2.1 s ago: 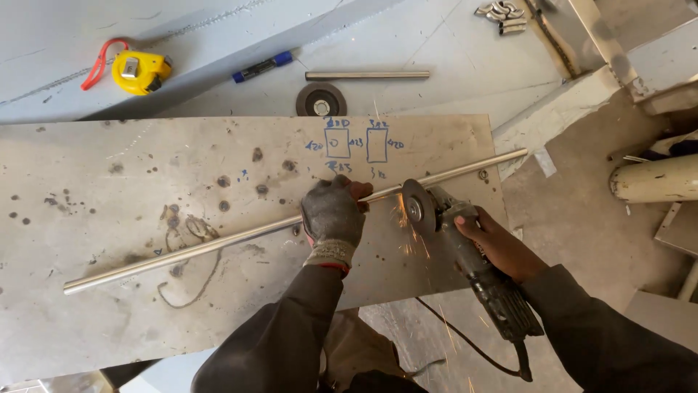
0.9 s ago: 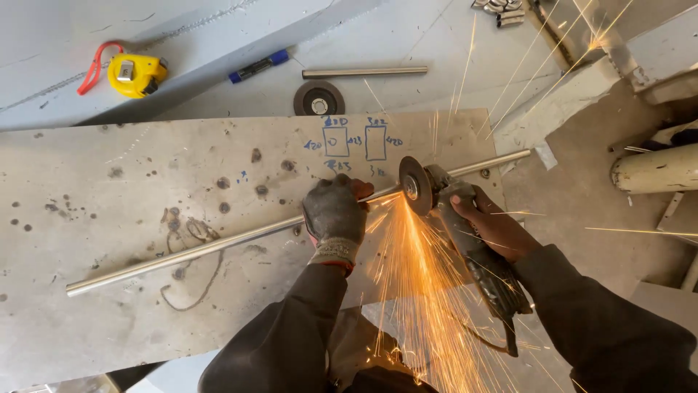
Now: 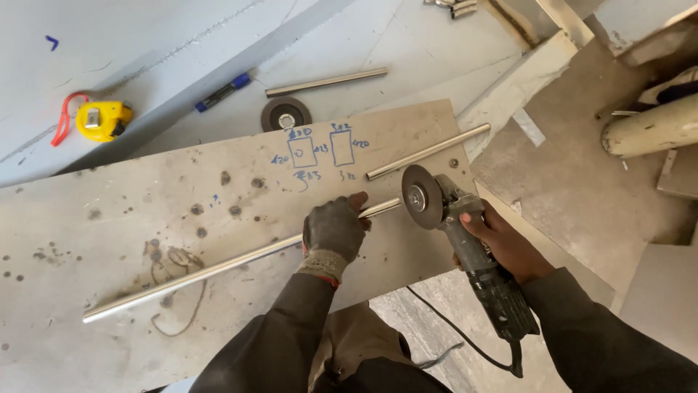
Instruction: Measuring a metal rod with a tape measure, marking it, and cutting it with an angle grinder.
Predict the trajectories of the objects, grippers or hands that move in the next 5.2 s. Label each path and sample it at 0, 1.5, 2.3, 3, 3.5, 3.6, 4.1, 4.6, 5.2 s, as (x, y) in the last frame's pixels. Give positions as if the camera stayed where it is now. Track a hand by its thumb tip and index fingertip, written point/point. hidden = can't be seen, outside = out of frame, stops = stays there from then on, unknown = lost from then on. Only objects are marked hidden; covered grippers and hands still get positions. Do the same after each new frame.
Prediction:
angle grinder: (471, 247) (552, 214) (545, 211) (560, 225) (549, 219) (547, 216) (544, 215) (541, 229) (551, 221)
long metal rod: (245, 259) (382, 200) (364, 202) (385, 201) (376, 202) stops
left hand: (365, 225)/(362, 208) (474, 175)/(468, 165) (468, 181)/(459, 173) (477, 181)/(471, 162) (472, 178)/(467, 169) (470, 178)/(466, 170) (470, 177)/(465, 169) (462, 181)/(466, 165) (462, 179)/(466, 168)
right hand: (460, 214)/(455, 205) (542, 192)/(533, 181) (536, 192)/(529, 181) (552, 199)/(541, 187) (542, 195)/(532, 184) (542, 195)/(531, 183) (537, 194)/(528, 181) (535, 203)/(523, 195) (543, 197)/(532, 183)

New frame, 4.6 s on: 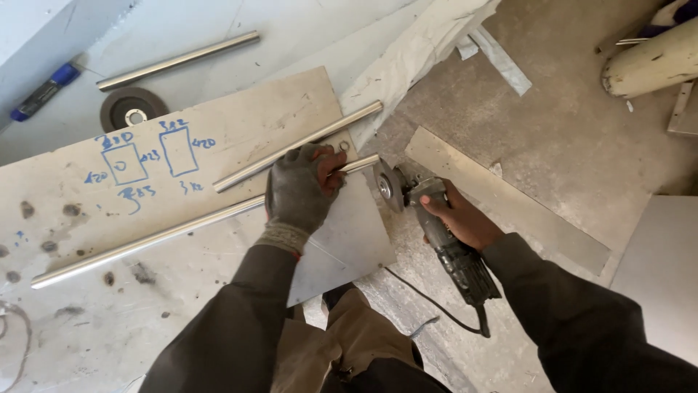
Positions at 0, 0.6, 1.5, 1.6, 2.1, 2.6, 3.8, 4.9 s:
long metal rod: (209, 221) (207, 218) (206, 213) (206, 215) (209, 221) (210, 217) (209, 216) (222, 213)
right hand: (422, 199)/(425, 182) (422, 194)/(428, 170) (420, 194)/(426, 169) (419, 194)/(425, 171) (428, 194)/(432, 179) (420, 195)/(423, 171) (417, 206)/(443, 151) (409, 223)/(445, 184)

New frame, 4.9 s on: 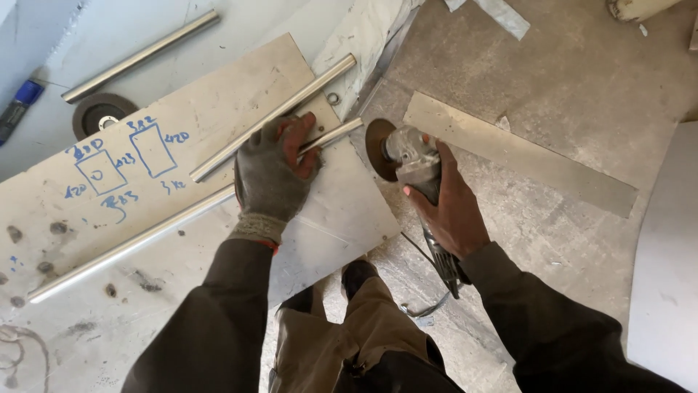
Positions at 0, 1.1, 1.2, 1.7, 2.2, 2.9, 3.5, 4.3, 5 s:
angle grinder: (422, 194) (414, 193) (416, 192) (419, 192) (411, 176) (440, 179) (453, 181) (470, 182) (456, 194)
long metal rod: (200, 207) (204, 209) (204, 209) (206, 210) (207, 211) (100, 225) (103, 229) (160, 268) (126, 252)
short metal rod: (274, 118) (274, 118) (274, 118) (274, 118) (274, 118) (274, 118) (288, 130) (263, 194) (272, 174)
left hand: (316, 151)/(316, 123) (316, 151)/(315, 117) (315, 150)/(317, 127) (314, 143)/(303, 121) (311, 145)/(310, 130) (173, 138)/(165, 122) (285, 141)/(287, 104) (269, 181)/(260, 179) (318, 147)/(307, 139)
right hand: (403, 188)/(437, 139) (395, 188)/(433, 143) (396, 186)/(436, 142) (399, 186)/(436, 138) (393, 172)/(433, 124) (421, 165)/(465, 123) (430, 163)/(471, 124) (449, 162)/(491, 128) (430, 168)/(437, 131)

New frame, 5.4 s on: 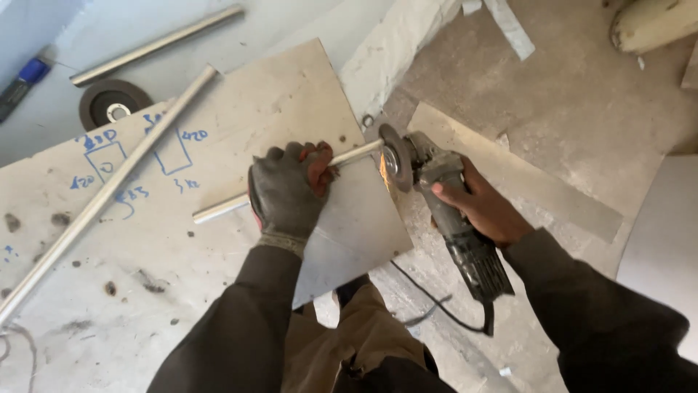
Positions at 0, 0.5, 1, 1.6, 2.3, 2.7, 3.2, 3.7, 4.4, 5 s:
right hand: (431, 188)/(436, 152) (429, 194)/(434, 155) (425, 195)/(432, 158) (438, 195)/(437, 160) (427, 196)/(429, 154) (428, 191)/(433, 149) (416, 200)/(427, 161) (434, 201)/(436, 163) (422, 194)/(427, 155) (421, 195)/(427, 161)

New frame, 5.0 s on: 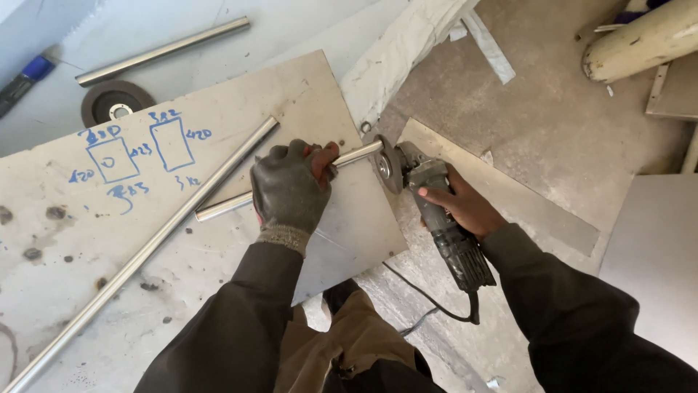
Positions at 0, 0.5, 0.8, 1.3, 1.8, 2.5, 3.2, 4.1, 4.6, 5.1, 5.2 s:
angle grinder: (438, 212) (445, 210) (443, 208) (436, 213) (450, 223) (441, 211) (454, 205) (436, 202) (433, 192) (431, 195) (428, 196)
left hand: (330, 169)/(324, 164) (327, 174)/(322, 159) (339, 173)/(328, 160) (335, 169)/(330, 162) (338, 174)/(336, 161) (332, 167)/(331, 156) (338, 168)/(332, 156) (332, 161)/(332, 148) (333, 159)/(337, 141) (333, 157)/(333, 143) (334, 157)/(329, 141)
right hand: (419, 195)/(423, 166) (429, 198)/(432, 157) (428, 199)/(433, 153) (419, 199)/(426, 161) (434, 204)/(436, 167) (424, 200)/(430, 158) (423, 194)/(447, 139) (417, 198)/(444, 148) (416, 193)/(448, 145) (415, 193)/(452, 150) (412, 197)/(448, 151)

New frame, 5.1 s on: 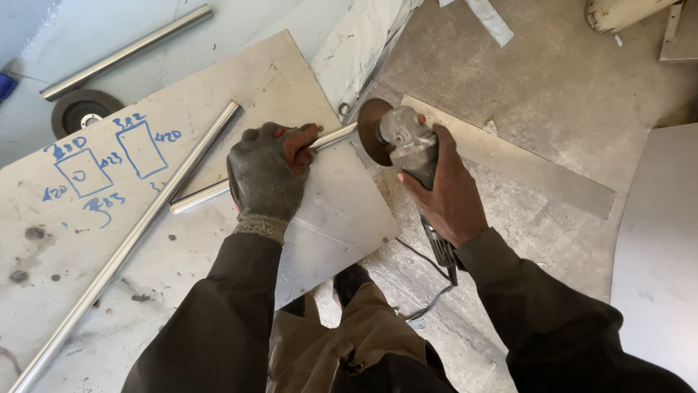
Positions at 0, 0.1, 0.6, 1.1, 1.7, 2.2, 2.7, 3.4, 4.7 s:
angle grinder: (418, 175) (414, 176) (413, 174) (418, 177) (445, 193) (373, 160) (68, 161) (75, 169) outside
short metal rod: (265, 168) (262, 169) (260, 169) (264, 164) (233, 170) (150, 204) (150, 204) (245, 225) outside
left hand: (310, 145)/(308, 129) (310, 145)/(303, 128) (311, 151)/(308, 133) (316, 150)/(307, 131) (282, 151)/(275, 131) (307, 255)/(306, 190) (181, 233)/(156, 201) (135, 222)/(120, 212) (15, 326)/outside
right hand: (400, 174)/(435, 123) (397, 178)/(431, 125) (395, 175)/(431, 124) (398, 177)/(437, 128) (419, 193)/(463, 146) (351, 115)/(389, 93) (148, 358)/(146, 208) (228, 210)/(276, 182) (53, 313)/(121, 256)

